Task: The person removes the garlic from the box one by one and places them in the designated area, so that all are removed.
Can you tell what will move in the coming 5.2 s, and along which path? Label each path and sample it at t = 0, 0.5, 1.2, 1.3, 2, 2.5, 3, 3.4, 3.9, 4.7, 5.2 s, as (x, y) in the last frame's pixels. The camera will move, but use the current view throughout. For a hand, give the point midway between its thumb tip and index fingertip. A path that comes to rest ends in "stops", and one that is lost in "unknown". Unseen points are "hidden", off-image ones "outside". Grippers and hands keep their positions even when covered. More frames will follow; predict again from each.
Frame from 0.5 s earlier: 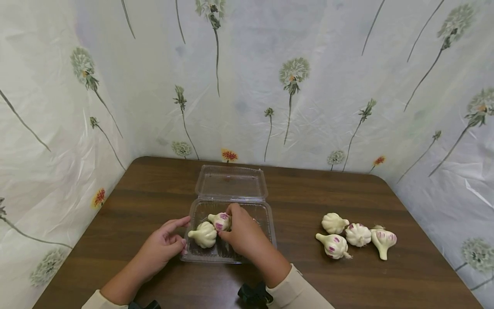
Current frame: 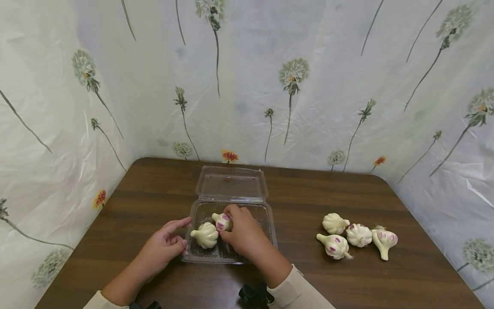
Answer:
purple-streaked garlic bulb: (223, 221) (224, 220) (226, 217) (227, 217) (233, 218) (242, 220) (251, 221) (259, 221) (270, 220) (292, 224) (301, 229)
right hand: (232, 221) (233, 219) (235, 217) (236, 216) (243, 218) (250, 220) (260, 221) (268, 221) (278, 219) (298, 223) (307, 227)

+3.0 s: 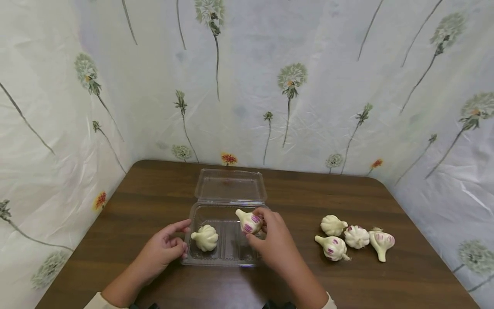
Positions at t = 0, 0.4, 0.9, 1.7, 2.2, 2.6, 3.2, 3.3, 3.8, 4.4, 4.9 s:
purple-streaked garlic bulb: (250, 222) (258, 222) (269, 221) (291, 226) (299, 230) (305, 232) (324, 235) (327, 235) (338, 240) (351, 245) (358, 250)
right hand: (259, 222) (267, 222) (277, 220) (296, 224) (306, 228) (312, 230) (331, 232) (333, 234) (344, 238) (359, 242) (365, 246)

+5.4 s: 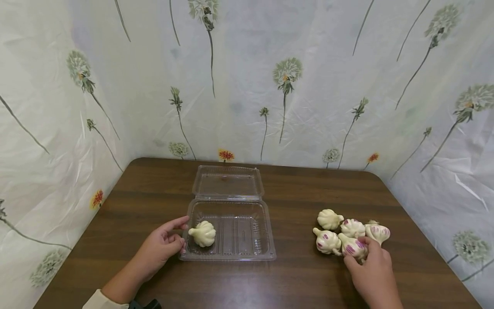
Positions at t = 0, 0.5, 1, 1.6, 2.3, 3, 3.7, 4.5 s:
right hand: (360, 241) (356, 240) (356, 237) (359, 236) (355, 226) (306, 224) (269, 230) (248, 230)

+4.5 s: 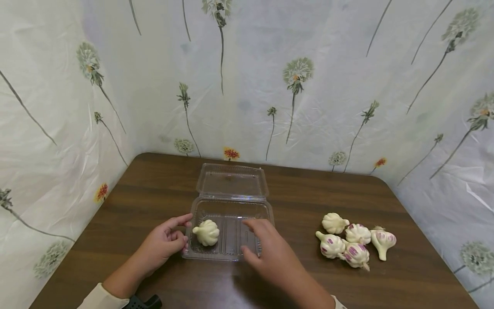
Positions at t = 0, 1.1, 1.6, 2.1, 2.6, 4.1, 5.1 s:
right hand: (252, 231) (229, 230) (226, 226) (220, 229) stops

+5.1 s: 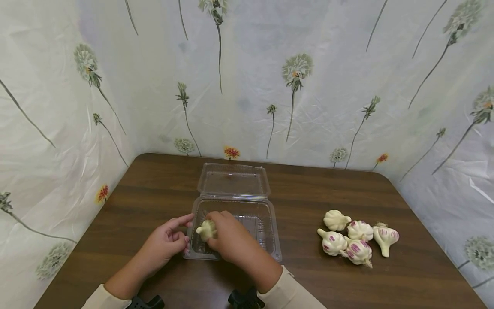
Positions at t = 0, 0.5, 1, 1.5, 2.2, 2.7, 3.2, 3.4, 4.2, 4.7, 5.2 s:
plain white garlic bulb: (208, 230) (208, 228) (210, 226) (215, 227) (222, 226) (227, 226) (232, 226) (237, 227) (249, 228) (258, 230) (265, 233)
right hand: (217, 228) (218, 225) (220, 224) (224, 223) (230, 221) (236, 222) (242, 224) (246, 223) (259, 225) (267, 227) (274, 231)

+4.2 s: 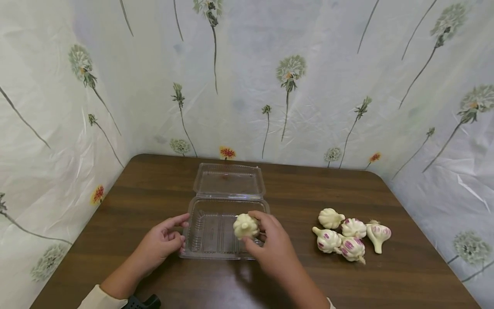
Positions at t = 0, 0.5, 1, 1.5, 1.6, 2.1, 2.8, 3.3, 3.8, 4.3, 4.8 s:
plain white garlic bulb: (245, 227) (254, 229) (261, 231) (269, 232) (272, 232) (283, 233) (292, 239) (305, 245) (317, 249) (329, 248) (349, 246)
right hand: (255, 223) (263, 226) (270, 229) (279, 229) (281, 228) (291, 229) (300, 234) (311, 237) (322, 241) (334, 240) (357, 238)

